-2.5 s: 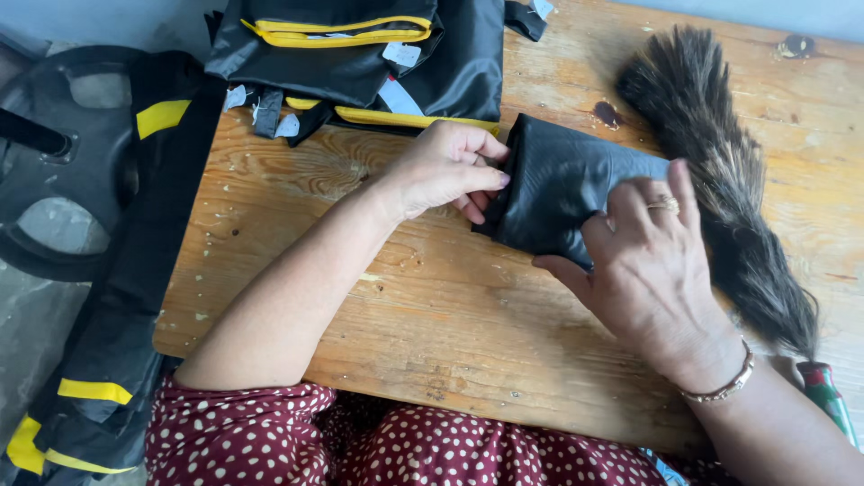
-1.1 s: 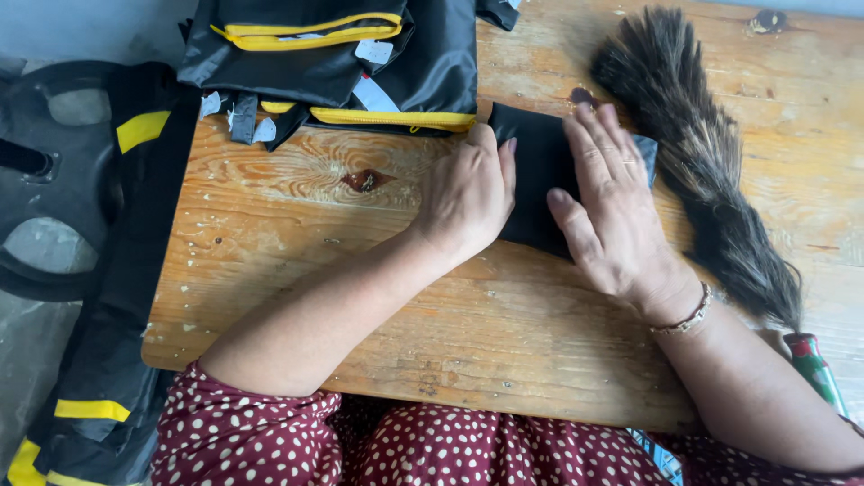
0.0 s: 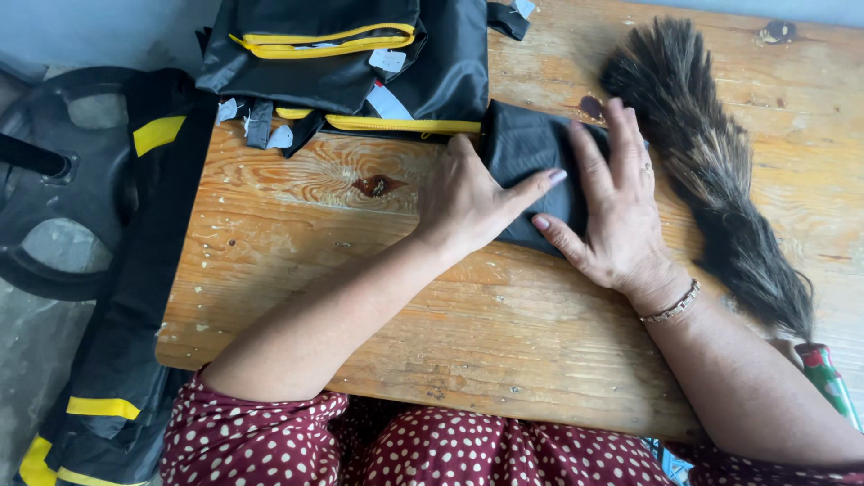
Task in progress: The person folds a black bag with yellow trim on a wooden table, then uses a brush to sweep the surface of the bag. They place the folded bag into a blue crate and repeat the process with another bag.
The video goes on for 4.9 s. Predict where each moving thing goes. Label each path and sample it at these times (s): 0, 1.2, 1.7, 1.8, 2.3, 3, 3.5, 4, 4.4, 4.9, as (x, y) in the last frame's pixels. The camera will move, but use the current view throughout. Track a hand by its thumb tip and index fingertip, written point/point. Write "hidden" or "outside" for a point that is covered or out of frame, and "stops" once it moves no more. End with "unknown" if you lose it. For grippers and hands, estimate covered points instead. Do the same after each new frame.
folded black fabric bag: (553, 178) (595, 191) (548, 297) (538, 297) (535, 312) (560, 247) (552, 239) (549, 240) (544, 239) (569, 244)
left hand: (561, 183)/(476, 167) (582, 228)/(533, 133) (560, 319)/(549, 228) (557, 309)/(549, 214) (564, 300)/(562, 223) (566, 188)/(561, 170) (544, 180)/(522, 167) (545, 187)/(522, 167) (592, 274)/(601, 159) (594, 338)/(589, 162)
right hand: (539, 229)/(574, 134) (743, 118)/(731, 83) (589, 279)/(619, 215) (573, 270)/(615, 201) (590, 216)/(621, 236) (563, 219)/(579, 141) (521, 259)/(549, 159) (524, 323)/(557, 159) (537, 258)/(558, 162) (569, 316)/(562, 162)

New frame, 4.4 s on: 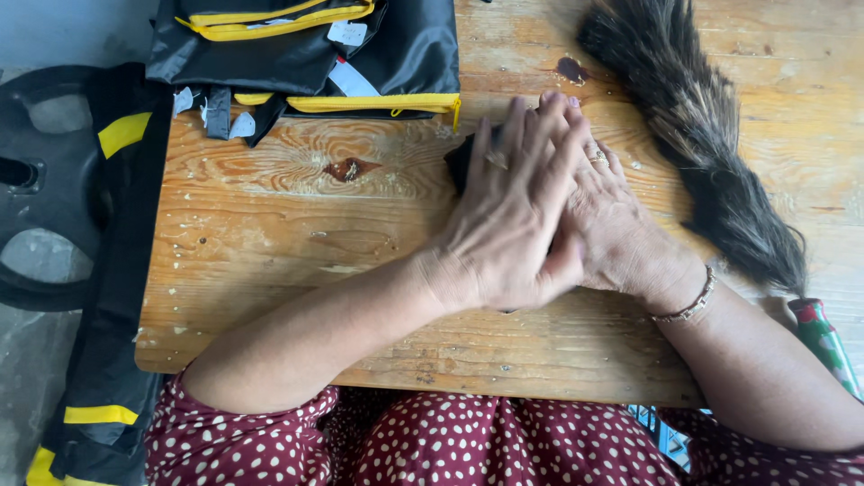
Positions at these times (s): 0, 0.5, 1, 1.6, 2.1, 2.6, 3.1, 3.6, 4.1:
folded black fabric bag: (527, 216) (553, 220) (554, 217) (557, 220) (538, 223) (540, 225) (554, 190) (559, 184) (626, 138)
left hand: (578, 250)/(579, 127) (583, 315)/(568, 132) (572, 293)/(571, 144) (559, 300)/(574, 155) (563, 293)/(578, 156) (566, 307)/(573, 152) (587, 276)/(502, 124) (576, 235)/(491, 144) (519, 187)/(550, 104)
right hand: (521, 236)/(537, 134) (557, 294)/(541, 134) (590, 297)/(549, 141) (574, 301)/(578, 119) (521, 226)/(564, 119) (550, 191)/(581, 117) (596, 144)/(636, 111) (586, 153)/(617, 116) (619, 195)/(704, 105)

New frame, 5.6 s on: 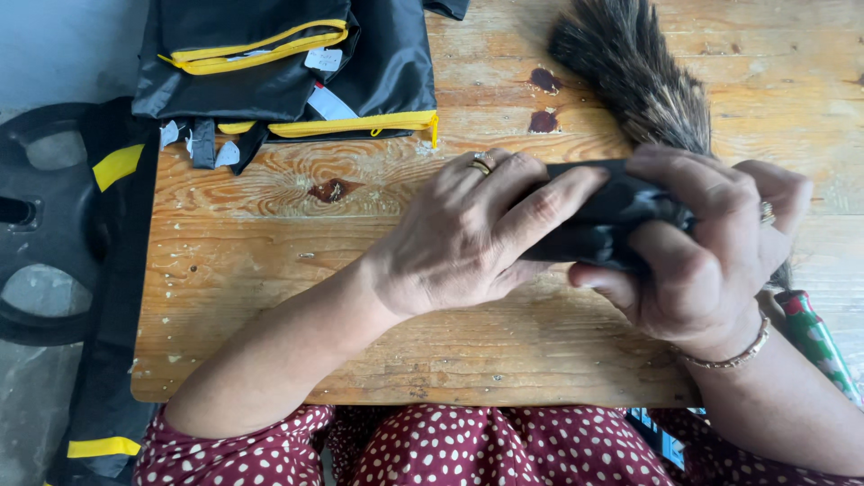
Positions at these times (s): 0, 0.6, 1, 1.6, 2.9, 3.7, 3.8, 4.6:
folded black fabric bag: (610, 216) (566, 179) (560, 227) (543, 235) (534, 239) (590, 273) (594, 248) (539, 178)
left hand: (575, 255)/(596, 180) (542, 209)/(508, 122) (517, 179)/(515, 172) (499, 154)/(496, 128) (537, 220)/(505, 160) (558, 322)/(544, 263) (549, 281)/(547, 241) (500, 231)/(537, 153)
right hand: (586, 291)/(642, 227) (681, 112)/(677, 133) (599, 127)/(613, 131) (524, 213)/(547, 131) (536, 202)/(546, 146) (572, 323)/(582, 243) (574, 269)/(584, 215) (573, 235)/(562, 154)

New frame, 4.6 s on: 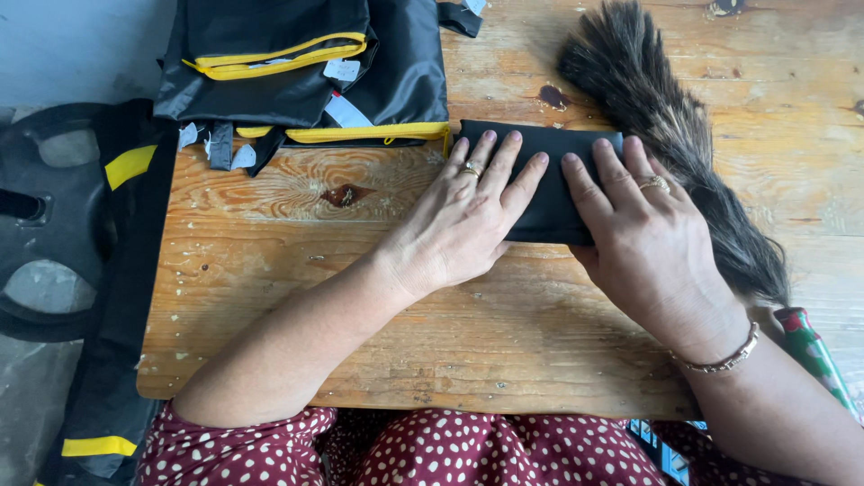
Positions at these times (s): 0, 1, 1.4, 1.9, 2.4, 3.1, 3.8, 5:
folded black fabric bag: (547, 189) (532, 165) (529, 134) (502, 100) (522, 109) (459, 242) (505, 305) (528, 244)
left hand: (506, 240)/(545, 165) (502, 156)/(472, 126) (478, 137)/(456, 72) (442, 108)/(399, 34) (444, 109)/(411, 36) (355, 67)/(441, 109) (491, 133)/(533, 222) (510, 185)/(492, 172)
right hand: (578, 245)/(570, 166) (531, 239)/(551, 175) (680, 153)/(687, 100) (560, 216)/(538, 193) (587, 221)/(519, 201) (524, 271)/(539, 237) (553, 259)/(508, 260) (502, 260)/(531, 163)

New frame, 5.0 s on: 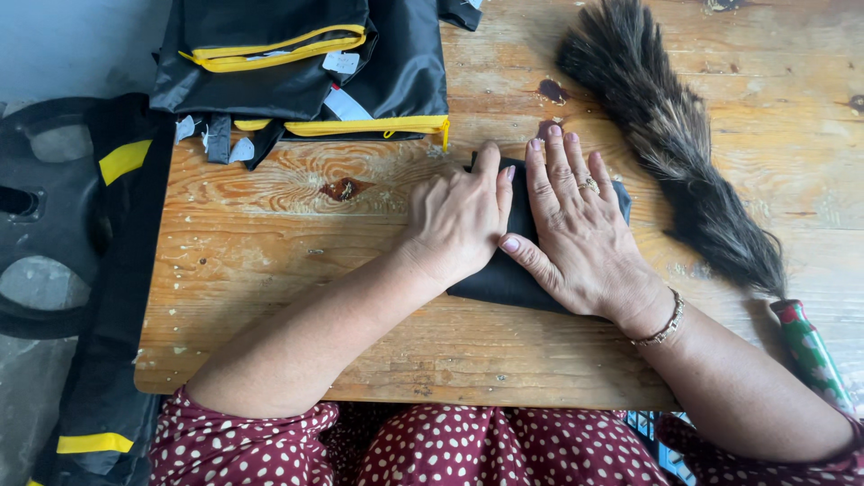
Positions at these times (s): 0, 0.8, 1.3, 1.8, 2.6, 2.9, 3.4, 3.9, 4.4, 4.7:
folded black fabric bag: (529, 236) (529, 243) (530, 252) (525, 252) (527, 232) (528, 232) (555, 253) (616, 290) (617, 312) (636, 284)
black VISION pouch with yellow zipper: (275, 27) (275, 27) (275, 27) (275, 27) (275, 27) outside (377, 16) (533, 31) (534, 116) (527, 156)
left hand: (511, 178)/(493, 165) (556, 203)/(563, 141) (553, 228)/(537, 159) (532, 214)/(530, 162) (349, 83)/(363, 87) (347, 71)/(349, 31) (418, 54)/(379, 21) (537, 53)/(518, 58) (481, 185)/(491, 221) (530, 303)/(507, 335)
right hand: (503, 252)/(533, 155) (493, 268)/(523, 159) (526, 228)/(548, 151) (518, 232)/(539, 160) (516, 239)/(543, 159) (517, 240)/(542, 160) (538, 267)/(545, 182) (595, 320)/(603, 228) (606, 364)/(582, 261) (627, 319)/(615, 220)

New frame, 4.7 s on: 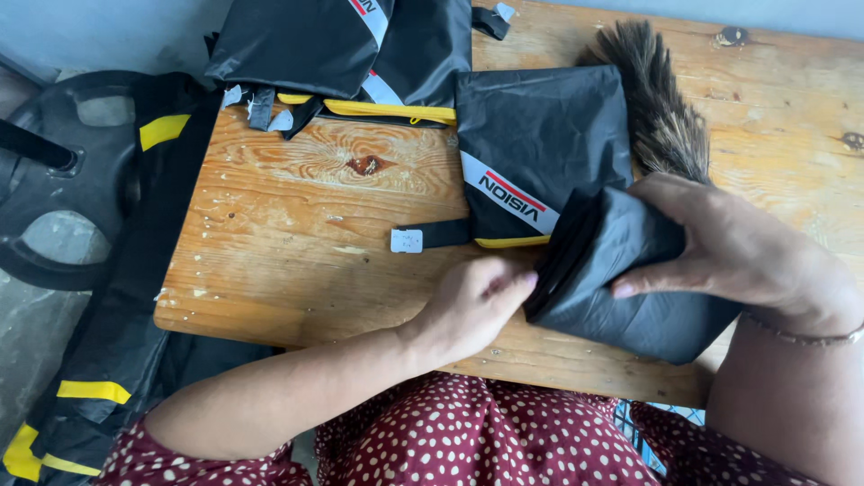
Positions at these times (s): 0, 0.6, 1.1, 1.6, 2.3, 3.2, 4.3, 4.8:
folded black fabric bag: (635, 277) (685, 243) (621, 263) (596, 274) (585, 259) (599, 248) hidden hidden
black VISION pouch with yellow zipper: (544, 151) (540, 144) (542, 136) (510, 138) (500, 134) (516, 122) (600, 152) (611, 158)
left hand: (534, 286)/(509, 314) (548, 260)/(560, 209) (550, 174)/(528, 200) (561, 199)/(558, 197) (483, 246)/(488, 228) (531, 270)/(517, 259) (515, 230)/(516, 171) (562, 242)/(530, 110)
right hand: (624, 307)/(620, 218) (719, 199)/(685, 182) (619, 226)/(587, 200) (577, 238)/(633, 183) (578, 211)/(592, 167) (622, 178)/(621, 167) (583, 247)/(591, 164) (613, 242)/(596, 204)

